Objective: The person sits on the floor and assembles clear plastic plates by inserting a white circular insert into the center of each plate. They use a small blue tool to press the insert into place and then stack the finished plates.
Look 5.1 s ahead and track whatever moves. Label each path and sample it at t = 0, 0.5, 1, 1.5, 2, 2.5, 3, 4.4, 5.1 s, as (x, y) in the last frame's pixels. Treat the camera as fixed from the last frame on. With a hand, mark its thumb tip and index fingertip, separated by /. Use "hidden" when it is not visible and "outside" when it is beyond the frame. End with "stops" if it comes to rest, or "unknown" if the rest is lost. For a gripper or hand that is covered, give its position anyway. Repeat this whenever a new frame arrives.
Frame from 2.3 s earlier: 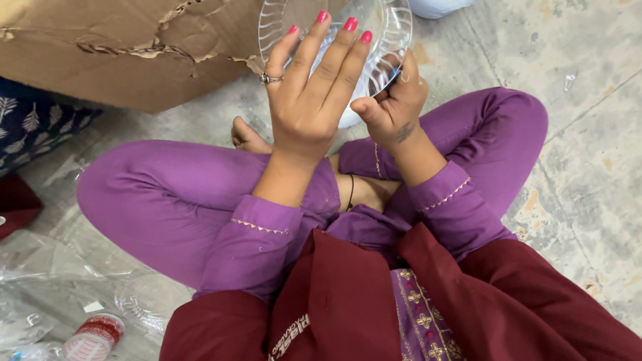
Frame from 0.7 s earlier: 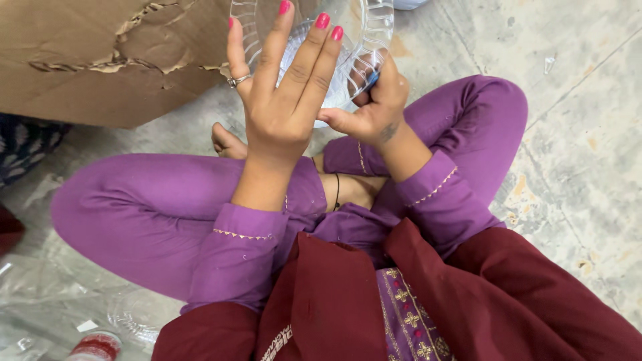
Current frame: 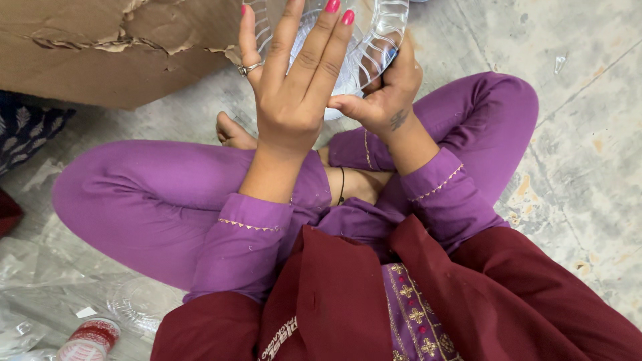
clear ribbed plastic plate: (327, 22) (320, 20) (315, 15) (309, 12) (316, 26) (310, 24) (306, 23) (363, 21) (357, 55)
small blue-handled blade tool: (389, 58) (363, 77) (369, 68) (349, 76) (366, 79) (356, 74) (352, 72) (419, 12) (456, 28)
left hand: (339, 58)/(345, 15) (335, 56)/(337, 9) (333, 52)/(334, 4) (328, 53)/(325, 3) (321, 72)/(330, 30) (322, 65)/(323, 27) (316, 58)/(315, 21) (321, 42)/(312, 3) (318, 48)/outside
right hand: (333, 104)/(372, 34) (331, 91)/(360, 43) (324, 92)/(360, 46) (338, 80)/(351, 53) (326, 115)/(355, 50) (328, 87)/(351, 54) (345, 82)/(346, 68) (427, 18)/outside (440, 1)/outside

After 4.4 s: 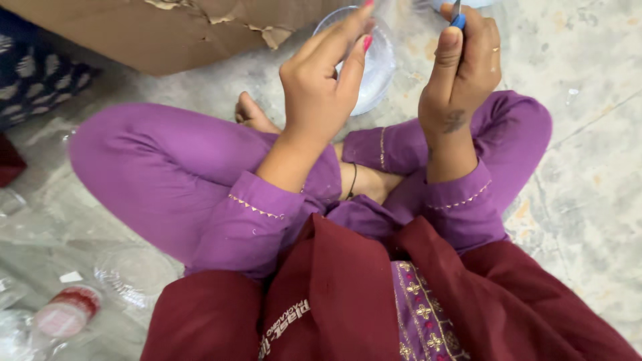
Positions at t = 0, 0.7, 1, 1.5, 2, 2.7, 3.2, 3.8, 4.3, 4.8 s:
clear ribbed plastic plate: (401, 25) (388, 58) outside outside stops
small blue-handled blade tool: (457, 24) (487, 46) (500, 50) (418, 21) (364, 50) (385, 63) (394, 96) (371, 84) (372, 51) (394, 35)
clear ribbed plastic plate: (351, 58) (351, 58) (351, 58) (351, 58) (343, 71) (332, 141) (350, 158) (346, 113) (355, 74) (367, 54)
left hand: (360, 38)/outside (357, 43)/outside (325, 47)/(318, 31) (325, 80)/(297, 60) (329, 64)/(294, 39) (317, 57)/(304, 29) (343, 58)/(324, 44) (331, 40)/(302, 24) (325, 37)/(287, 15) (334, 35)/(302, 4)
right hand: (466, 31)/(463, 12) (476, 18)/(471, 15) (512, 11)/(505, 9) (400, 15)/(414, 15) (351, 54)/(374, 35) (344, 75)/(385, 39) (356, 102)/(381, 81) (361, 89)/(408, 70) outside outside

